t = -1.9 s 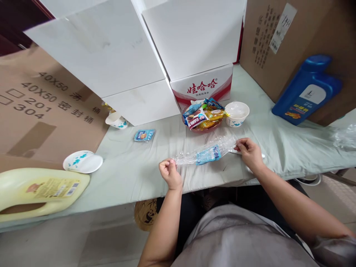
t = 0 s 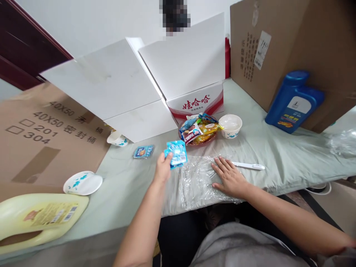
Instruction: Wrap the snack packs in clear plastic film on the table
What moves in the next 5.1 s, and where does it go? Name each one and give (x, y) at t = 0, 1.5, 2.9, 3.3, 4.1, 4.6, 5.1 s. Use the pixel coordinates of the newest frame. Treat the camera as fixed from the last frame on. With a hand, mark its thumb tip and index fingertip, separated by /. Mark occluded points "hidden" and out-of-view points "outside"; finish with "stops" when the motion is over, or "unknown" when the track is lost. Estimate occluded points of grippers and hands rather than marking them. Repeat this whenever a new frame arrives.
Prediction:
light blue snack pack: (177, 154) (195, 124) stops
clear plastic film sheet: (201, 182) (210, 182) (202, 183) (200, 185) (210, 183) (204, 186) (200, 187)
left hand: (171, 150)/(172, 153) (201, 182)/(196, 164) (180, 214)/(184, 212) (174, 186)/(174, 184) (209, 190)/(209, 177) (201, 193)/(199, 176) (186, 209)/(189, 199)
right hand: (212, 185)/(212, 164) (214, 169)/(222, 150) (230, 185)/(226, 185) (225, 175)/(223, 166) (226, 170)/(223, 164) (211, 190)/(207, 172) (214, 187)/(211, 171)

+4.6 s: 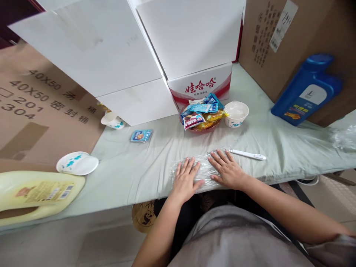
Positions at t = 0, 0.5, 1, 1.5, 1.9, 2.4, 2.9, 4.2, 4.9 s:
clear plastic film sheet: (204, 173) (199, 174) (201, 174) (202, 168) (204, 169) (207, 166) (202, 162) (203, 161) (205, 158)
left hand: (201, 179)/(199, 163) (185, 193)/(188, 184) (173, 189)/(176, 189) (173, 167)/(170, 166) (206, 176)/(206, 167) (214, 192)/(217, 176) (211, 184)/(212, 171) (196, 168)/(204, 167) (200, 167)/(203, 159)
right hand: (210, 177)/(208, 159) (214, 174)/(211, 159) (233, 179)/(228, 180) (225, 161)/(226, 155) (231, 162)/(230, 163) (215, 171)/(212, 175) (196, 151)/(193, 151) (205, 157)/(207, 158) (209, 148)/(211, 147)

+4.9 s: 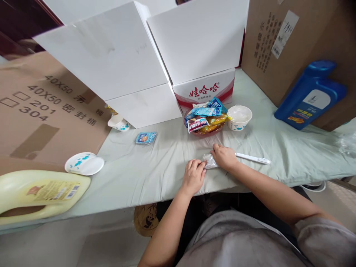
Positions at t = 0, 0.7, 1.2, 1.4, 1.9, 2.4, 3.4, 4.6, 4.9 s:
clear plastic film sheet: (209, 161) (236, 113) hidden hidden hidden hidden hidden hidden hidden
blue snack pack with orange picture: (146, 138) (146, 138) (146, 138) (145, 138) (163, 143) (177, 146) (202, 170) (214, 160) (213, 159)
clear plastic film sheet: (146, 138) (146, 138) (146, 138) (145, 138) (163, 143) (177, 146) (205, 167) (199, 161) (198, 159)
left hand: (204, 169)/(207, 161) (201, 169)/(204, 167) (186, 158)/(188, 152) (157, 142)/(151, 134) (171, 150)/(167, 142) (175, 150)/(174, 143) (193, 163)/(194, 160) (185, 163)/(187, 160) (191, 170)/(195, 169)
right hand: (213, 151)/(214, 150) (241, 116)/(234, 110) (228, 121)/(232, 117) (228, 121)/(232, 118) (227, 122)/(233, 117) (234, 122)/(237, 113) (230, 162)/(225, 159) (236, 158)/(230, 155) (225, 163)/(222, 158)

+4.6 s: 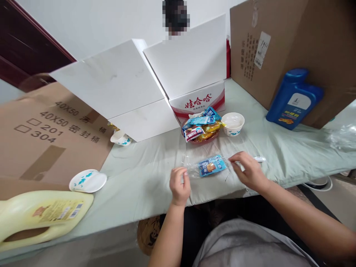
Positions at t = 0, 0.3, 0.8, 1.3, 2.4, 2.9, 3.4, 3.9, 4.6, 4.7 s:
blue snack pack with orange picture: (212, 165) (212, 165) (215, 164) (214, 156) (209, 116) (203, 119) stops
clear plastic film sheet: (197, 168) (197, 166) (215, 184) (210, 179) (201, 174) (202, 177) (206, 177) stops
left hand: (185, 171)/(187, 168) (191, 177)/(195, 176) (211, 174)/(216, 168) (205, 163)/(210, 154) (209, 127)/(207, 114) (190, 167)/(190, 158) (198, 208)/(199, 199) (186, 200)/(188, 201) (185, 176)/(182, 169) (184, 176)/(182, 169)
right hand: (232, 162)/(227, 160) (224, 168)/(221, 163) (222, 160)/(214, 156) (221, 161)/(216, 152) (217, 167)/(214, 161) (212, 176)/(209, 159) (214, 167)/(213, 156) (239, 196)/(230, 197) (225, 167)/(225, 154) (227, 164)/(224, 155)

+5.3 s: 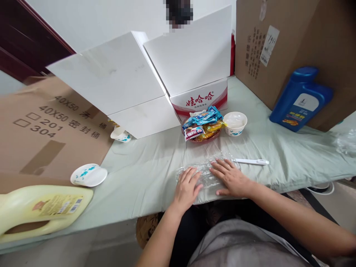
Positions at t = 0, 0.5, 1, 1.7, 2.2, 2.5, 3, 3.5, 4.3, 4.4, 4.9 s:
clear plastic film sheet: (206, 174) (205, 178) (207, 178) (207, 179) (215, 185) (214, 176) (211, 174) (206, 173) (206, 171) (205, 171) (207, 165)
left hand: (199, 183)/(200, 174) (193, 203)/(191, 190) (177, 185)/(178, 185) (218, 196)/(210, 174) (224, 203)/(223, 189) (222, 210)/(225, 193) (216, 200)/(218, 188) (207, 185)/(208, 179) (203, 177)/(206, 166) (201, 177)/(201, 162) (203, 174)/(206, 169)
right hand: (216, 191)/(211, 169) (229, 199)/(222, 176) (235, 175)/(232, 177) (221, 200)/(215, 174) (247, 200)/(237, 201) (223, 185)/(221, 187) (206, 162)/(208, 159) (205, 173)/(205, 171) (209, 175)/(206, 174) (206, 165)/(205, 165) (210, 154)/(209, 152)

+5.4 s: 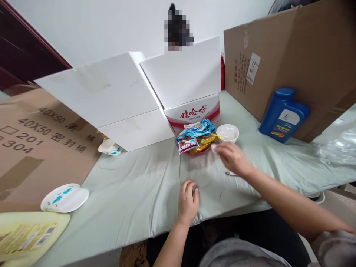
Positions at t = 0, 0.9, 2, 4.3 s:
blue snack pack with orange picture: (197, 130) (197, 130) (208, 131) hidden
white paper bowl with teal pattern: (228, 135) (237, 117) (226, 103) hidden
red basket of snacks: (197, 139) (197, 139) (207, 142) hidden
white paper bowl with teal pattern: (110, 148) (110, 148) (110, 148) (112, 157)
left hand: (194, 189)/(197, 186) (198, 191)/(201, 190) (197, 190)/(200, 189) (120, 159)/(121, 160)
right hand: (219, 153)/(211, 151) (240, 120)/(236, 119) (219, 153)/(222, 151) unknown

